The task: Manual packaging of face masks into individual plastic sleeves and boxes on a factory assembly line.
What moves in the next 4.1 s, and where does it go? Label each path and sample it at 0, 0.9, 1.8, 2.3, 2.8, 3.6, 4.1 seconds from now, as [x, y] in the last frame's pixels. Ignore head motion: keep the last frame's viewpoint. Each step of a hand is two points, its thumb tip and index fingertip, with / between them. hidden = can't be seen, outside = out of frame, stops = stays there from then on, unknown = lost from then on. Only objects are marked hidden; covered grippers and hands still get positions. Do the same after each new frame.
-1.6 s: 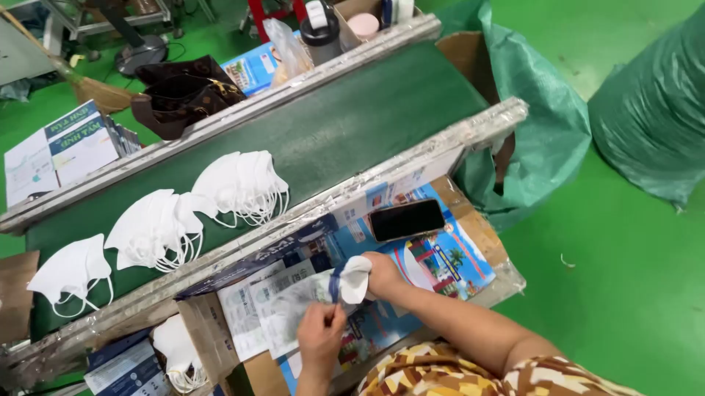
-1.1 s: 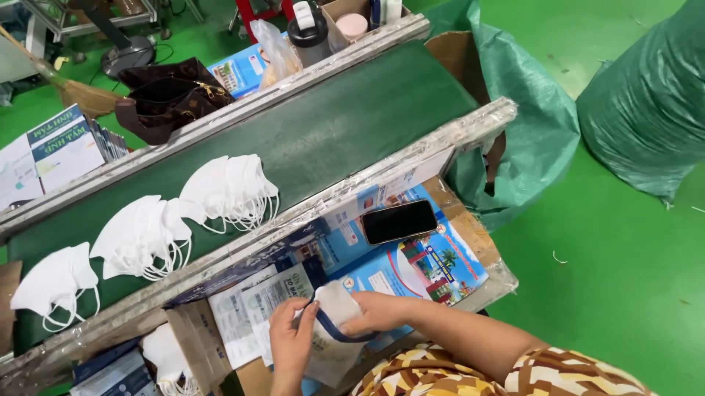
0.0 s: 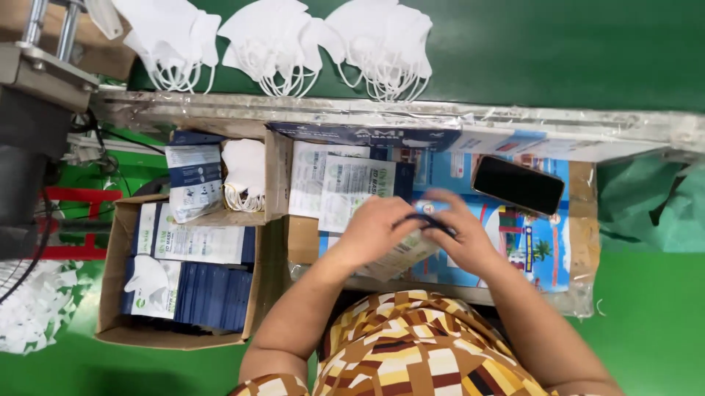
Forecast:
stack of white face masks: [380, 44] [380, 44] [405, 55] [431, 202] [439, 215] [432, 211] [443, 205]
white and navy mask pouch: [404, 246] [396, 212] [648, 64] [648, 64] [648, 64] hidden hidden
white and navy mask pouch: [361, 189] [361, 189] [361, 189] [361, 189] [361, 189] [354, 186] [385, 187]
left hand: [419, 222]/[418, 216] [389, 189]/[383, 190] [389, 81]/[397, 66] [410, 228]/[380, 156] [411, 227]/[420, 192] [387, 203]/[387, 187] [404, 215]/[398, 216]
right hand: [426, 232]/[425, 209] [441, 226]/[436, 220] [492, 187]/[488, 165] [436, 221]/[455, 189] [450, 229]/[452, 219] [448, 228]/[436, 210] [428, 203]/[434, 199]

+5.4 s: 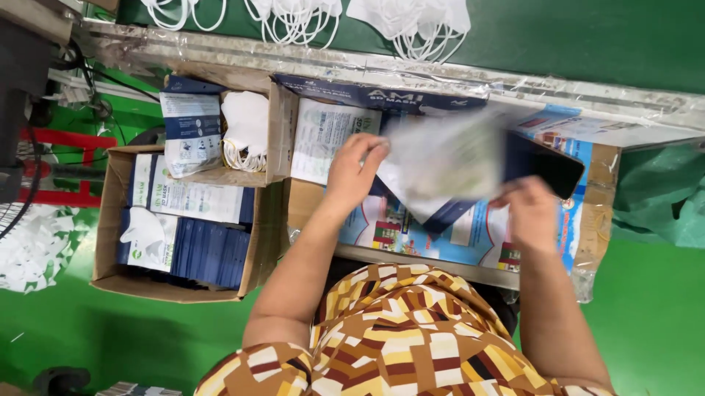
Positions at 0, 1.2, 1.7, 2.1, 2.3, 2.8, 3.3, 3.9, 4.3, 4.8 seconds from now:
stack of white face masks: [410, 20] [410, 20] outside [459, 121] [454, 185] [439, 193] [589, 281] [411, 193] [441, 186] hidden
white and navy mask pouch: [457, 163] hidden outside outside outside outside outside hidden hidden hidden
white and navy mask pouch: [424, 209] [353, 153] [361, 169] [361, 169] [361, 169] [361, 169] [344, 157] [381, 145] [383, 172] [394, 222]
left hand: [385, 155]/[387, 151] [338, 210]/[349, 142] [458, 18]/outside [418, 121]/[426, 96] [433, 195]/[433, 164] [411, 198]/[424, 177] [384, 183]/[383, 157] [399, 181]/[391, 178] [419, 191]/[417, 191] [428, 197]/[425, 190]
right hand: [506, 190]/[506, 189] [456, 195]/[463, 182] [459, 190]/[464, 179] [474, 192]/[482, 161] [457, 198]/[459, 178] [424, 213]/[444, 182] [482, 192]/[475, 189] [426, 199]/[428, 188] [424, 206]/[416, 195] [424, 219]/[419, 217]

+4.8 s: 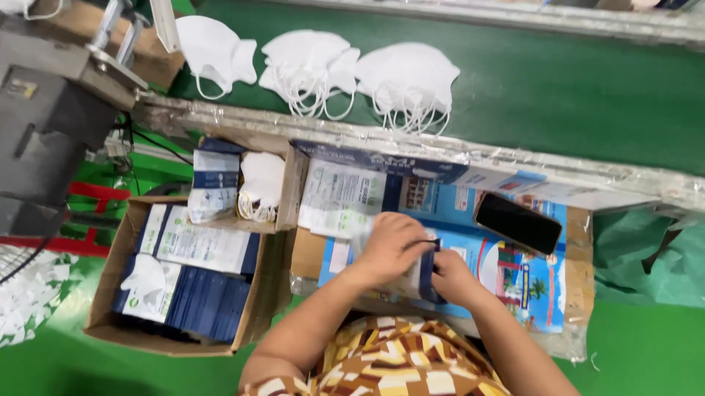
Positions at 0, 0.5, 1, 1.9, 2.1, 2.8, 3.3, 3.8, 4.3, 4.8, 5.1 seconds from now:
stack of white face masks: [408, 79] [408, 79] [412, 90] [438, 233] [432, 247] [424, 244] [434, 235] [430, 246] [557, 278] [421, 254] [440, 242]
white and navy mask pouch: [399, 264] [405, 277] [553, 131] [611, 102] [611, 102] [611, 102] [611, 102] [611, 102] [611, 102] [611, 102] hidden
white and navy mask pouch: [347, 198] [347, 198] [347, 198] [347, 198] [347, 198] [347, 198] [347, 198] [347, 198] [347, 197] [359, 199] [386, 209]
left hand: [428, 247]/[425, 241] [421, 249]/[419, 244] [431, 119]/[398, 77] [417, 261]/[411, 190] [407, 267]/[425, 212] [414, 271]/[413, 201] [410, 243]/[410, 229] [416, 258]/[427, 214] [388, 224]/[387, 208] [393, 213]/[386, 215] [409, 242]/[402, 241]
right hand: [424, 271]/[419, 270] [432, 256]/[427, 245] [517, 227]/[507, 218] [450, 248]/[453, 232] [434, 258]/[440, 233] [424, 255]/[425, 236] [438, 251]/[444, 231] [415, 258]/[432, 227] [504, 245]/[490, 242] [436, 259]/[439, 236] [432, 233]/[439, 232]

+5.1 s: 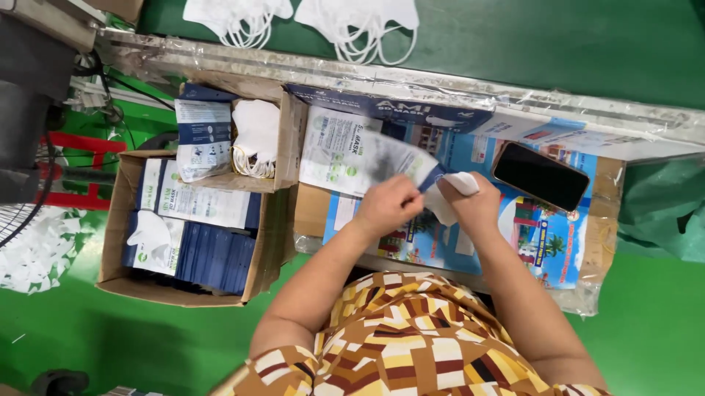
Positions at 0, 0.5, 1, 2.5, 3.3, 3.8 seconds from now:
stack of white face masks: [358, 20] [358, 20] [358, 20] [447, 169] [446, 192] [455, 182]
white and navy mask pouch: [394, 165] [406, 223] [414, 230] outside stops
left hand: [418, 195]/[410, 194] [430, 201]/[426, 196] [431, 202]/[430, 194] [397, 172]/[382, 113] [410, 193]/[428, 159] [381, 163]/[378, 151]
right hand: [443, 184]/[450, 183] [428, 229]/[423, 223] [436, 208]/[433, 202] [466, 183]/[479, 164] [453, 207]/[454, 194] [465, 193]/[471, 177]

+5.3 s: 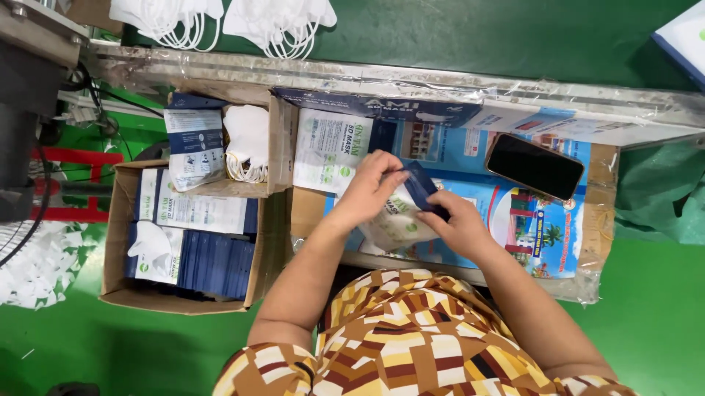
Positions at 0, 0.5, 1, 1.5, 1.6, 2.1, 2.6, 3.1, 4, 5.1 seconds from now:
stack of white face masks: [280, 22] [280, 22] [375, 22] [459, 134] [451, 160] [434, 186] [428, 193] [450, 205] [406, 194] hidden
white and navy mask pouch: [399, 211] [403, 225] [643, 49] [673, 37] stops
white and navy mask pouch: [336, 148] [336, 148] [336, 148] [336, 148] [336, 148] [336, 148] [336, 148] [329, 153] [364, 156] [391, 221]
left hand: [405, 176]/[400, 171] [412, 195]/[405, 193] [422, 55]/outside [422, 155]/[433, 144] [425, 181]/[434, 168] [411, 197]/[424, 170] [419, 202]/[431, 154] [387, 167]/[385, 143] [404, 191]/[397, 183] [415, 191]/[411, 185]
right hand: [419, 225]/[425, 205] [428, 204]/[423, 194] [523, 176]/[534, 147] [517, 181]/[485, 146] [462, 182]/[472, 151] [434, 211]/[466, 167] [418, 208]/[449, 165] [464, 214]/[459, 202] [415, 196]/[418, 178] [427, 201]/[427, 181]

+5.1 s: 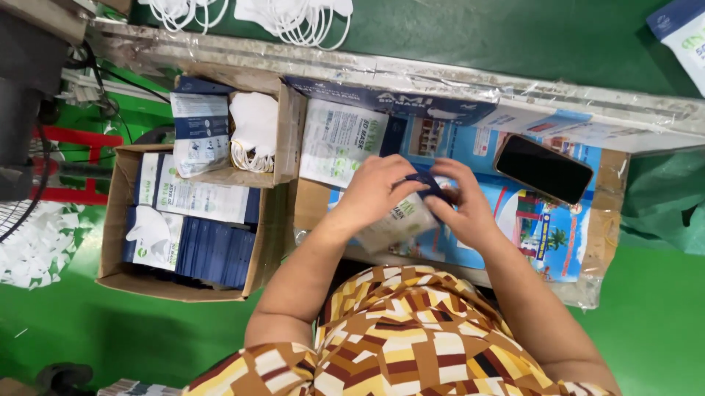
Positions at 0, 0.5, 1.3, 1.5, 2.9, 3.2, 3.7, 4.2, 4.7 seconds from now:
stack of white face masks: [294, 17] [294, 17] [438, 174] [433, 179] [466, 255] [456, 211] [415, 196] [440, 179] hidden
white and navy mask pouch: [399, 217] [424, 143] outside stops
white and navy mask pouch: [347, 143] [347, 143] [347, 143] [347, 143] [338, 151] [339, 150] [368, 160] [381, 190] [388, 236]
left hand: [419, 187]/[416, 181] [369, 115]/[360, 97] [413, 188]/[418, 153] [409, 196]/[398, 131] [384, 159]/[375, 162] [384, 158]/[375, 161] [418, 195]/[412, 185] [421, 181]/[417, 175] [432, 192]/[422, 191]
right hand: [431, 198]/[431, 178] [484, 181]/[479, 182] [453, 184]/[460, 153] [448, 193]/[461, 167] [466, 227]/[454, 215] [451, 221]/[448, 205] [427, 196]/[428, 185] [433, 199]/[431, 190] [420, 228]/[415, 222]

